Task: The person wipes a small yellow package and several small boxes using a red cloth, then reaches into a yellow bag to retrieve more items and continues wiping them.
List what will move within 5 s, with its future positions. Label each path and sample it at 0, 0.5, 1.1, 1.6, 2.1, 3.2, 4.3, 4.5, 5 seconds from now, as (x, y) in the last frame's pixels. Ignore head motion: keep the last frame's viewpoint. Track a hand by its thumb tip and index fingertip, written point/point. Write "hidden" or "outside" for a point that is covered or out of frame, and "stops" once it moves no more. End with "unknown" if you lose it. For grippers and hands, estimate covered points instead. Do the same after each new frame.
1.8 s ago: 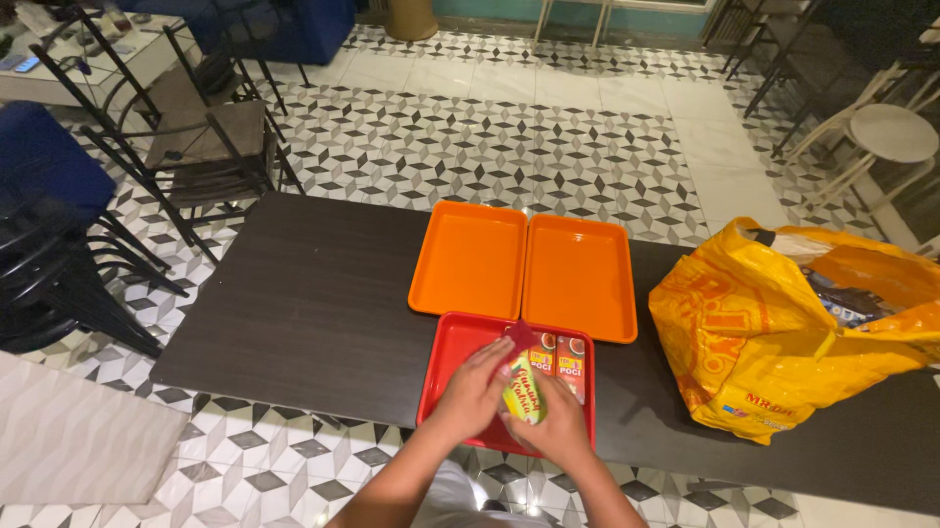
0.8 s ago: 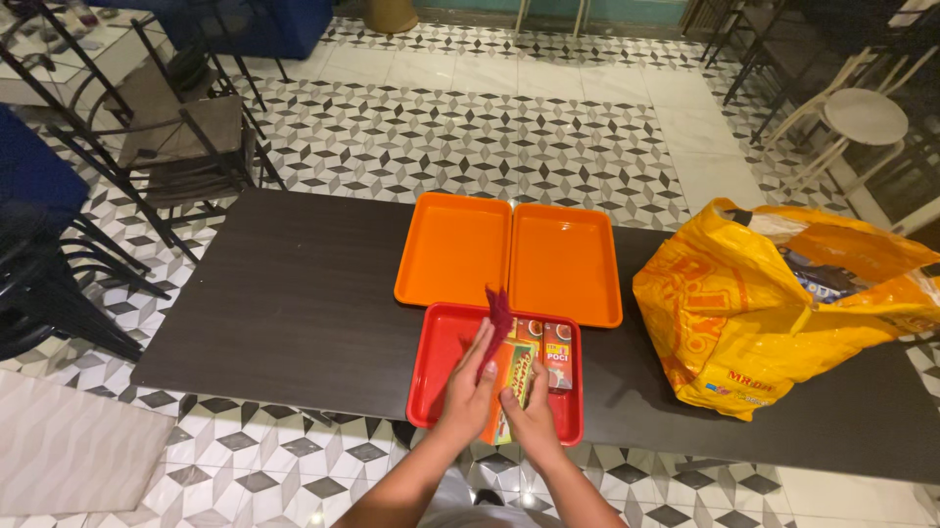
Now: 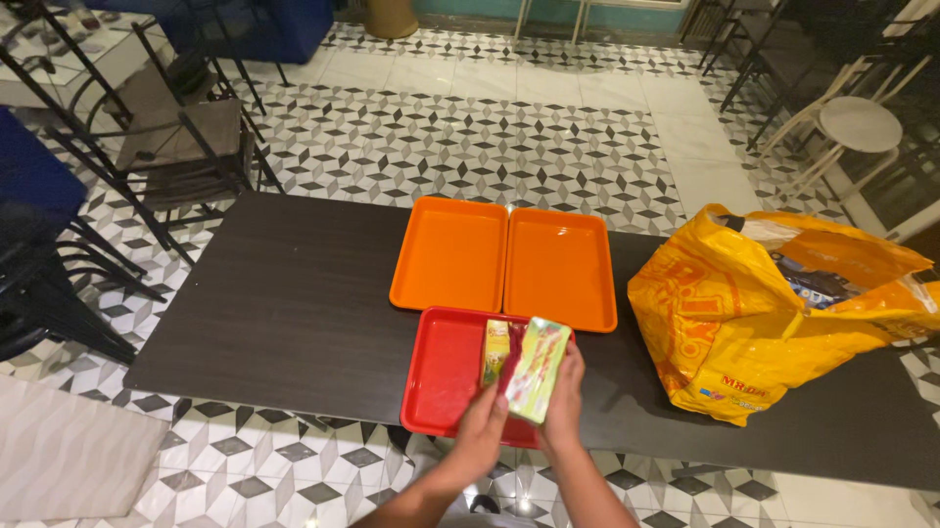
yellow-green tea box with orange side: (538, 370) (520, 401) (514, 400) (541, 375) (558, 370) (539, 366) (497, 415) (508, 412) (524, 401)
red cloth: (510, 370) (521, 345) (501, 351) (516, 382) (528, 400) (511, 375) (489, 340) (499, 363) (508, 350)
left hand: (501, 392)/(512, 371) (509, 375)/(516, 348) (518, 398)/(503, 343) (536, 437)/(518, 367) (542, 449)/(521, 375) (516, 410)/(509, 366) (479, 361)/(477, 328) (493, 386)/(497, 355) (511, 391)/(512, 348)
right hand: (564, 361)/(564, 344) (535, 382)/(549, 361) (530, 375)/(531, 351) (569, 360)/(558, 344) (589, 359)/(574, 342) (547, 355)/(545, 347) (515, 393)/(513, 375) (505, 401)/(518, 368) (525, 370)/(536, 344)

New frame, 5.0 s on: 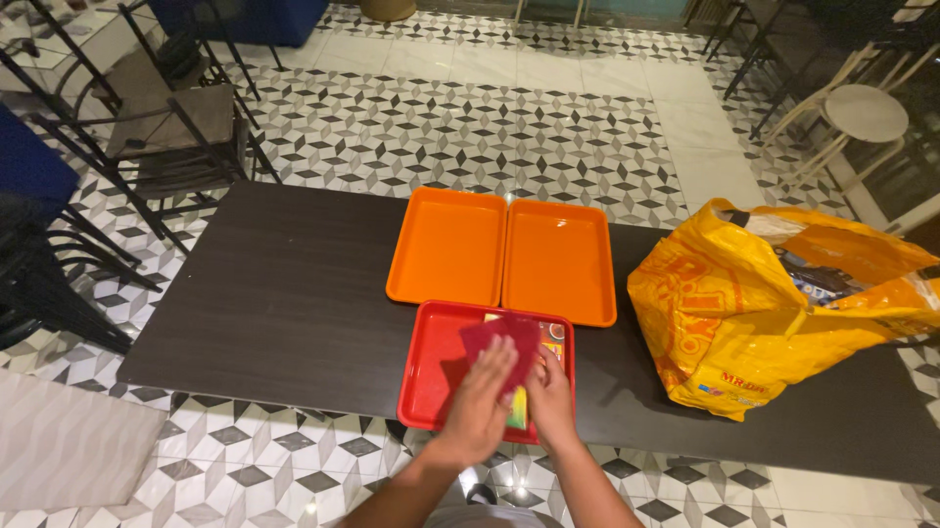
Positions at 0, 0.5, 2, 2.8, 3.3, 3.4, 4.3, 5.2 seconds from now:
yellow-green tea box with orange side: (519, 396) (512, 392) (560, 332) (565, 341) (583, 343) (567, 344) (501, 359) (521, 343)
red cloth: (502, 348) (499, 318) (535, 338) (543, 337) (547, 370) (534, 365) (486, 297) (488, 351)
left hand: (506, 388)/(506, 345) (502, 358)/(498, 322) (539, 374)/(537, 332) (543, 364)/(547, 332) (542, 390)/(548, 381) (537, 375)/(544, 365) (496, 327)/(494, 290) (482, 378)/(493, 349)
right hand: (520, 365)/(531, 339) (525, 371)/(522, 350) (570, 320)/(570, 312) (596, 331)/(585, 315) (619, 330)/(578, 323) (605, 332)/(569, 323) (506, 352)/(508, 327) (542, 333)/(537, 322)

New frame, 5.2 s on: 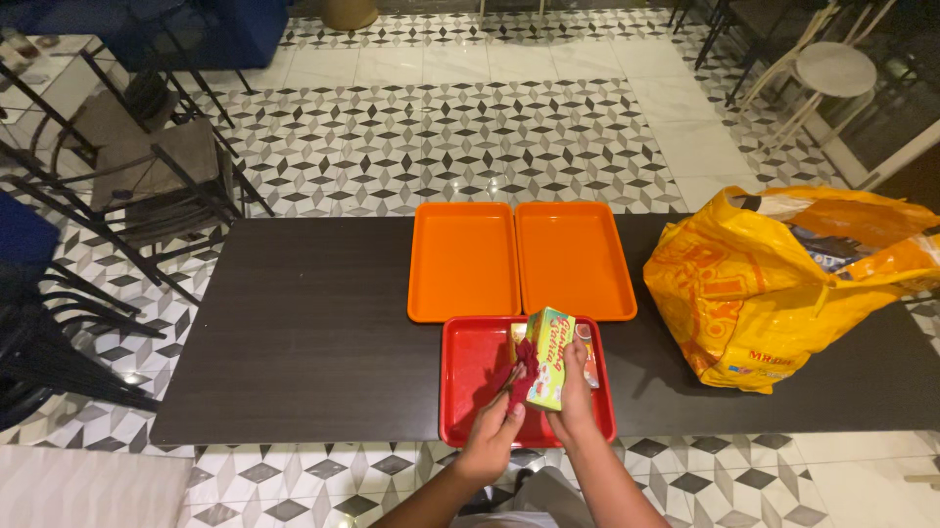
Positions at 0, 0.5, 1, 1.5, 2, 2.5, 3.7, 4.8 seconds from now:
yellow-green tea box with orange side: (549, 358) (539, 351) (521, 376) (518, 392) (527, 367) (525, 386) (514, 386) (532, 410)
red cloth: (521, 373) (510, 355) (509, 313) (511, 334) (496, 369) (506, 353) (469, 381) (513, 378)
left hand: (520, 402)/(525, 370) (509, 370)/(525, 363) (517, 343)/(516, 314) (509, 365)/(512, 337) (503, 392)/(506, 358) (506, 386)/(512, 358) (470, 372)/(481, 364) (516, 414)/(521, 376)
right hand: (571, 347)/(561, 334) (564, 337)/(543, 327) (526, 351)/(533, 336) (530, 375)/(526, 359) (534, 356)/(555, 335) (511, 389)/(539, 344) (528, 389)/(547, 354) (515, 413)/(531, 380)

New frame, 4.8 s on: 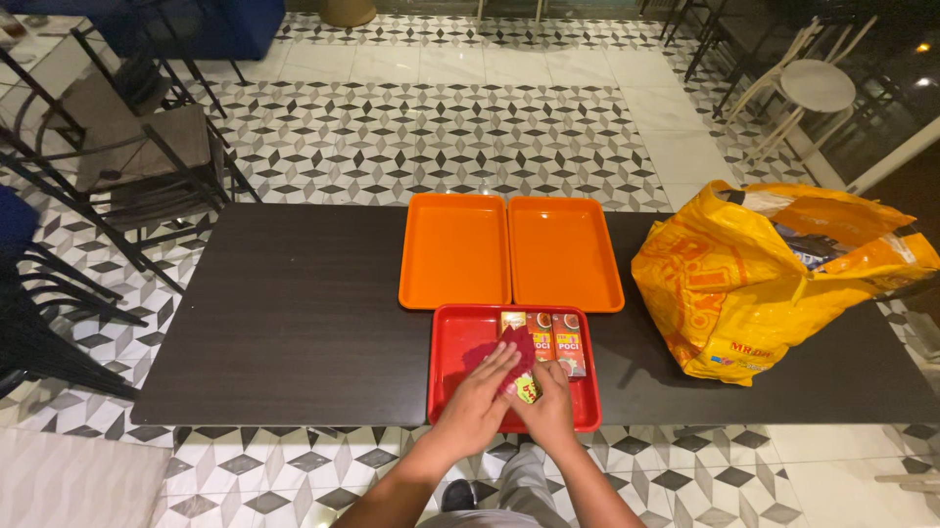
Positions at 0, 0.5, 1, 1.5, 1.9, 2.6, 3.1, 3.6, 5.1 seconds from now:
yellow-green tea box with orange side: (524, 389) (511, 384) (500, 391) (498, 396) (504, 394) (491, 399) (509, 363) (564, 322) (505, 335)
red cloth: (507, 355) (495, 347) (482, 345) (486, 349) (493, 352) (481, 346) (464, 349) (435, 347) (376, 341)
left hand: (508, 389)/(514, 353) (497, 375)/(508, 348) (486, 373)/(493, 342) (485, 371)/(491, 343) (491, 381)/(504, 358) (481, 370)/(490, 347) (462, 362)/(481, 358) (412, 348)/(428, 346) (513, 363)/(505, 326)
right hand: (507, 392)/(524, 359) (503, 398)/(517, 358) (492, 410)/(501, 367) (489, 417)/(499, 373) (488, 402)/(503, 369) (479, 414)/(493, 372) (511, 364)/(523, 333) (584, 319)/(578, 307) (523, 374)/(543, 326)

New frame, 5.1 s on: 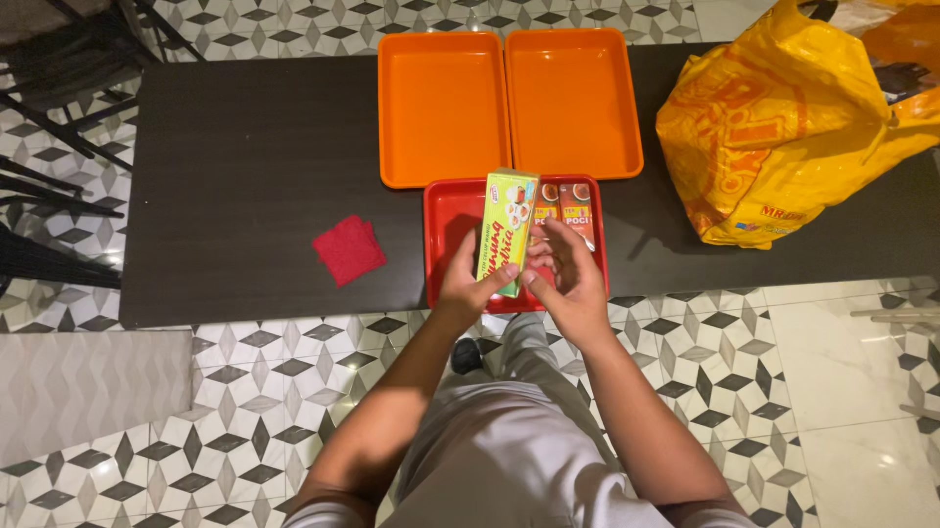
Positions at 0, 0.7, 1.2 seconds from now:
yellow-green tea box with orange side: (505, 233) (563, 256) (543, 279)
left hand: (515, 266)/(505, 220) (552, 272)/(545, 232) (520, 284)/(509, 255)
right hand: (526, 277)/(551, 220) (589, 265)/(621, 221) (562, 296)/(582, 247)

